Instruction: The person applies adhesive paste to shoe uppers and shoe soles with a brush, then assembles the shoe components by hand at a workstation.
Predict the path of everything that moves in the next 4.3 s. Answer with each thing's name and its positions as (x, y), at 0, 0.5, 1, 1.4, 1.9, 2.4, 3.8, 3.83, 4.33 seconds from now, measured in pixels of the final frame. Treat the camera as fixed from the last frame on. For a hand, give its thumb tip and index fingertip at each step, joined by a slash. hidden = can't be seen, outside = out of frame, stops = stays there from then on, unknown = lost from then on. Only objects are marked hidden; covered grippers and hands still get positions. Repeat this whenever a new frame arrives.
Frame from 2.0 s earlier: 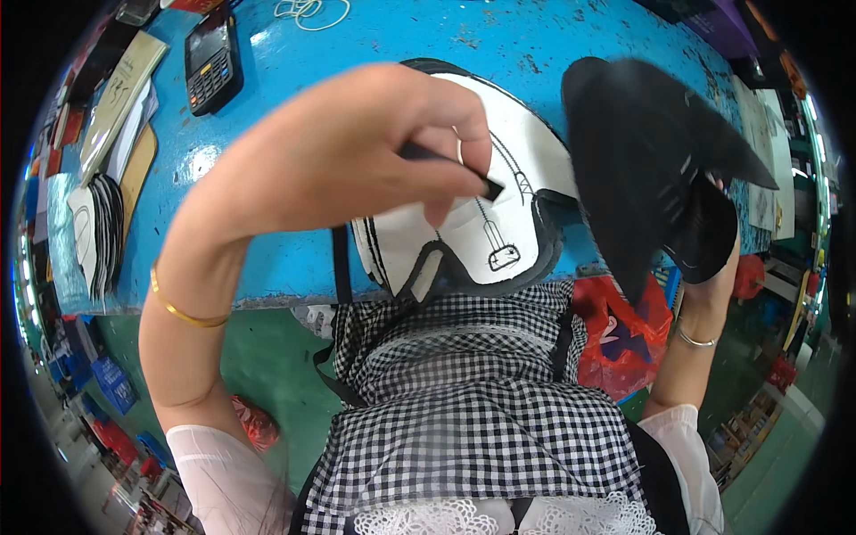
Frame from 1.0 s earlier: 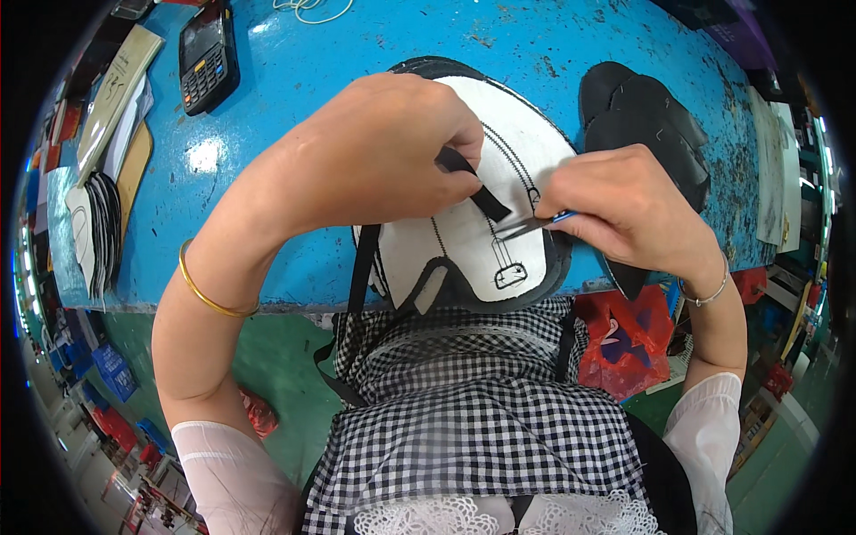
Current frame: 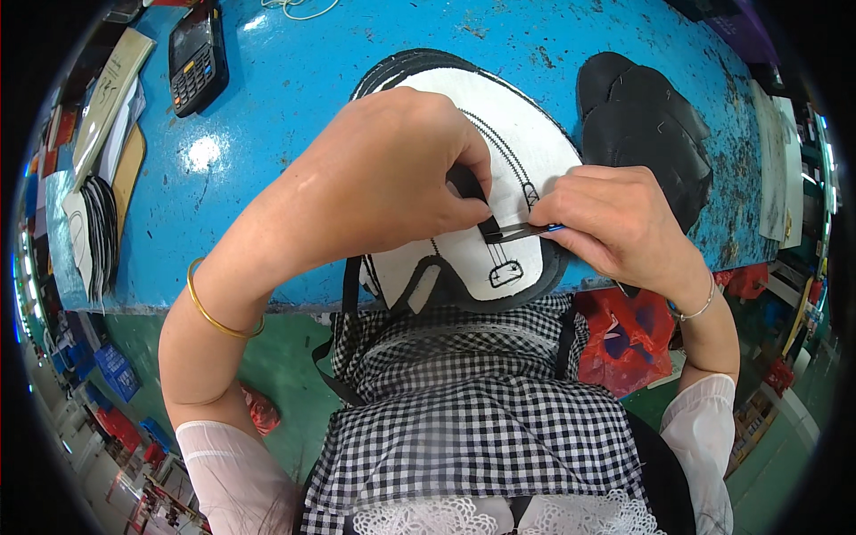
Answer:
blue thread snips: (532, 230) (527, 225) (503, 184) (541, 162) (526, 165) (443, 253) (606, 264) (614, 251) (599, 215)
long black tape: (350, 285) (352, 281) (350, 274) (352, 274) (351, 276) (348, 275) (342, 308) (334, 412) (341, 397)
short black tape strip: hidden hidden hidden hidden hidden hidden (482, 228) (482, 228) (478, 211)
left hand: (459, 203)/(464, 182) (452, 186)/(445, 165) (445, 177)/(443, 156) (443, 178)/(442, 163) (447, 174)/(440, 160) (448, 158)/(444, 142) (470, 191)/(460, 171) (476, 211)/(468, 194) (464, 229)/(469, 224)
right hand: (550, 238)/(549, 219) (538, 224)/(538, 207) (537, 188)/(534, 181) (531, 186)/(544, 157) (513, 188)/(532, 160) (496, 243)/(501, 242) (561, 280)/(565, 263) (574, 258)/(579, 241) (578, 213)/(588, 192)

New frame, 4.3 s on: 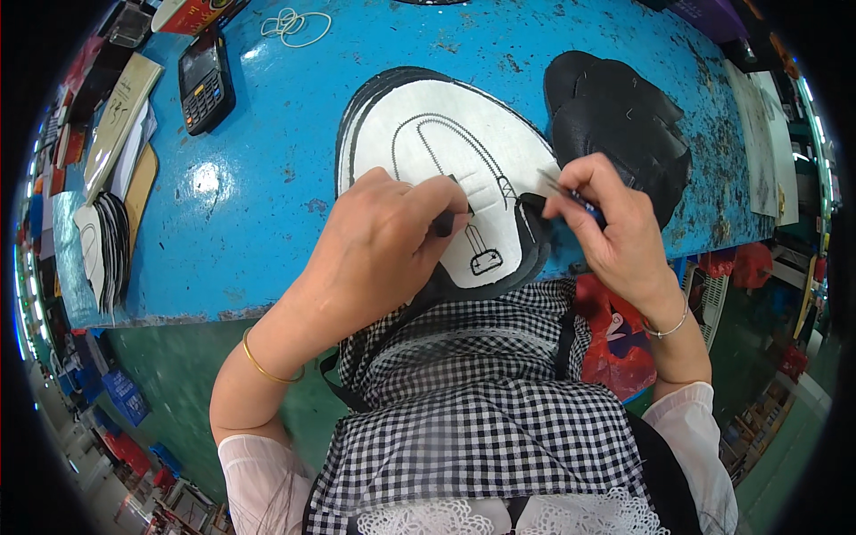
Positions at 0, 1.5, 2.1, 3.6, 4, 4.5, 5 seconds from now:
blue thread snips: (575, 199) (545, 145) stops
metal clip glue brush: hidden (500, 229) (488, 231) (560, 184) (553, 181) (518, 253) (540, 214)
left hand: (450, 225)/(453, 218) (427, 206)/(443, 197) (428, 202)/(444, 193) (421, 253)/(478, 212) (433, 255)/(469, 227) (433, 204)/(437, 184) (446, 215)/(434, 188)
right hand: (557, 202)/(564, 180) (520, 246)/(504, 221) (507, 249)/(493, 230) (559, 207)/(560, 172) (550, 206)/(551, 163) (516, 270)/(513, 235) (539, 243)/(538, 201)

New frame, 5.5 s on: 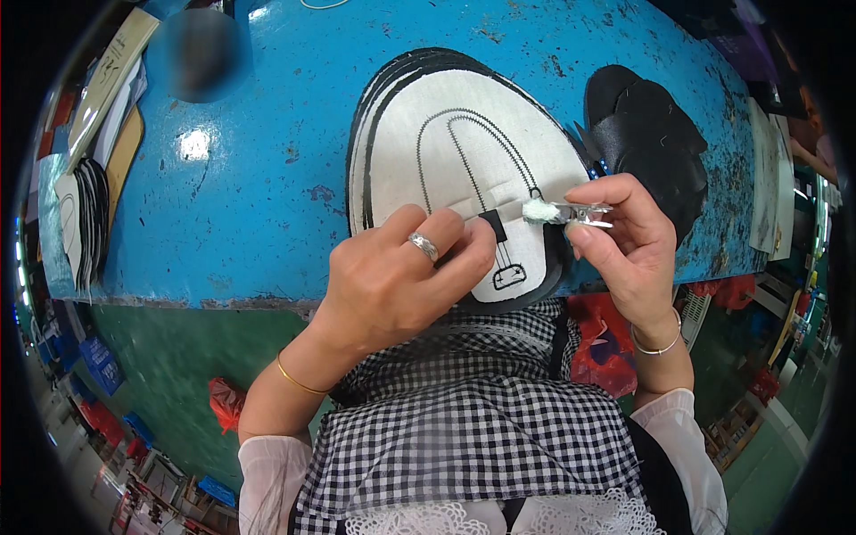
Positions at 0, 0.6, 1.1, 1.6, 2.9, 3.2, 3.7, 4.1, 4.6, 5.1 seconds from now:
metal clip glue brush: (564, 213) (509, 220) (516, 222) (513, 238) (559, 208) (558, 202) (554, 206) (571, 210) (611, 154) outside
short black tape strip: (492, 225) (498, 234) (500, 231) (503, 239) (485, 210) (488, 211) (487, 212) (485, 200) (491, 203) (491, 217)
left hand: (447, 247)/(480, 231) (447, 272)/(497, 250) (454, 273)/(495, 253) (455, 274)/(498, 259) (448, 253)/(490, 196) (427, 281)/(496, 263) (445, 255)/(482, 192) (440, 229)/(464, 158) (452, 226)/(486, 166) (453, 238)/(491, 181)
right hand: (566, 238)/(566, 199) (522, 232)/(517, 205) (537, 237)/(531, 210) (535, 256)/(531, 225) (578, 205)/(554, 187) (577, 201)/(555, 181) (569, 214)/(551, 190) (589, 211)/(568, 186) (625, 154)/(605, 124) outside

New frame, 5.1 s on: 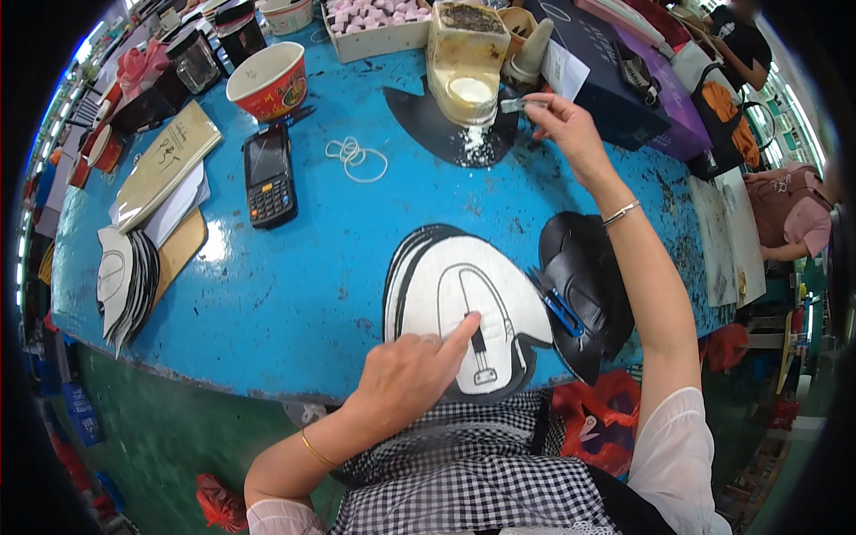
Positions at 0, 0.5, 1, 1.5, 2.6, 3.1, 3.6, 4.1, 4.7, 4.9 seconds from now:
blue thread snips: (559, 308) (559, 308) (572, 282) (465, 375) (651, 301) (560, 300) (487, 349) (495, 339) (486, 328) (506, 310)
long black tape: hidden hidden hidden hidden (333, 356) (381, 368) (385, 365) stops
metal clip glue brush: (522, 104) (498, 119) (498, 119) hidden hidden hidden hidden hidden hidden hidden
black shoe upper with white lining: (471, 305) (471, 305) (471, 305) (469, 305) (588, 273) stops
short black tape strip: (476, 336) (477, 331) (474, 325) (472, 317) hidden hidden hidden hidden hidden hidden
left hand: (451, 353)/(475, 311) (458, 351)/(474, 305) (428, 353)/(430, 326) (423, 348)/(435, 303) (389, 274)/(384, 263) (468, 336)/(469, 327) (463, 315)/(461, 301) (456, 303)/(451, 293) (453, 297)/(453, 293) (452, 298)/(452, 294)
right hand: (524, 111)/(519, 104) (527, 178)/(536, 166) (560, 300)/(568, 286) (489, 370)/(472, 335) (640, 304)/(631, 288) (553, 310)/(549, 298) (509, 349)/(516, 343) (505, 338)/(508, 326) (510, 329)/(506, 322) (504, 317)/(515, 298)

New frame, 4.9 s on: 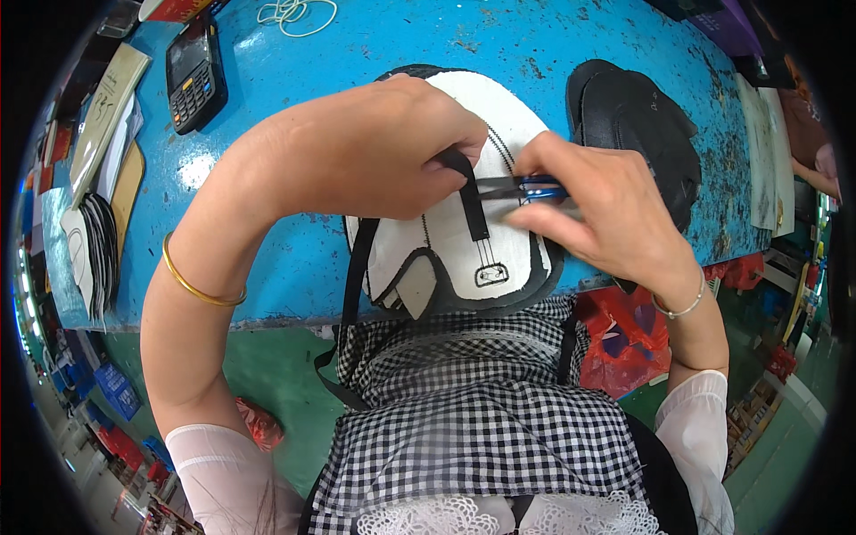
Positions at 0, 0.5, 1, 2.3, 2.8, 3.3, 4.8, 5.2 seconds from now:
blue thread snips: (526, 189) (536, 214) (495, 188) (544, 245) (536, 215) (531, 216) (538, 165) (570, 133)
long black tape: (357, 270) (356, 271) (301, 253) (354, 308) (362, 292) (362, 293) (363, 293) (344, 402)
black shoe upper with white lining: (481, 177) (481, 177) (459, 165) (638, 150) stops
left hand: (445, 170)/(445, 165) (447, 162)/(452, 153) (386, 60)/(410, 64) (480, 204)/(467, 181) (459, 185)/(458, 173) (468, 215)/(472, 202) (457, 189)/(458, 173) (418, 231)/(484, 172)
right hand: (523, 198)/(539, 171) (528, 225)/(538, 194) (507, 185)/(505, 168) (558, 239)/(557, 224) (544, 206)/(541, 193) (548, 214)/(545, 196) (526, 180)/(542, 153) (585, 148)/(582, 111)

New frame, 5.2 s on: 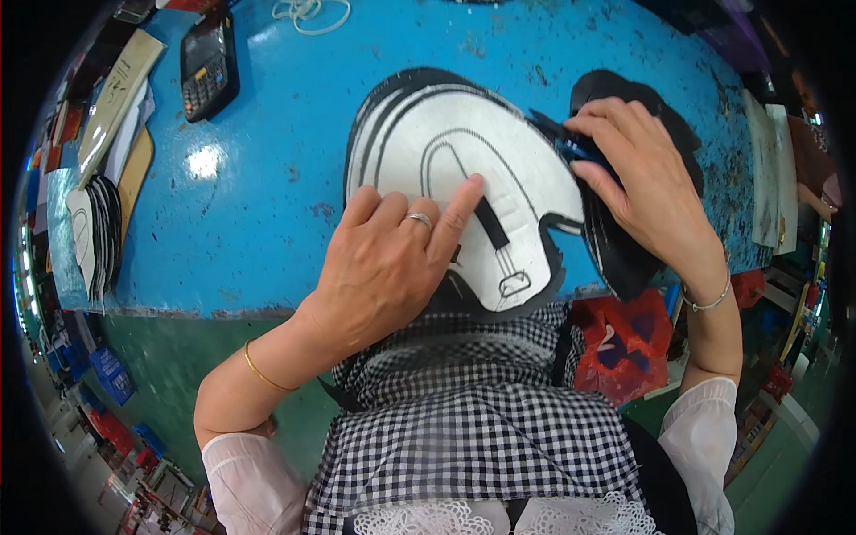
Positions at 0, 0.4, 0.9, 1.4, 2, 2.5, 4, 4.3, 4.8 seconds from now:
metal clip glue brush: hidden outside outside outside (584, 69) (515, 243) (489, 189) (510, 253) (517, 250)
short black tape strip: (491, 222) (489, 230) (500, 232) (498, 235) (496, 229) (486, 205) (447, 147) stops
left hand: (418, 232)/(484, 178) (478, 257)/(483, 237) (498, 260)/(499, 237) (488, 244)/(488, 234) (481, 227)/(476, 230) (475, 191)/(466, 200) (433, 142)/(437, 153) (439, 148)/(439, 161) (440, 150)/(441, 162)
right hand: (584, 158)/(582, 122) outside outside outside (594, 65)/(571, 50) (528, 257)/(524, 232) (501, 215)/(498, 182) (518, 265)/(512, 233) (522, 261)/(516, 231)

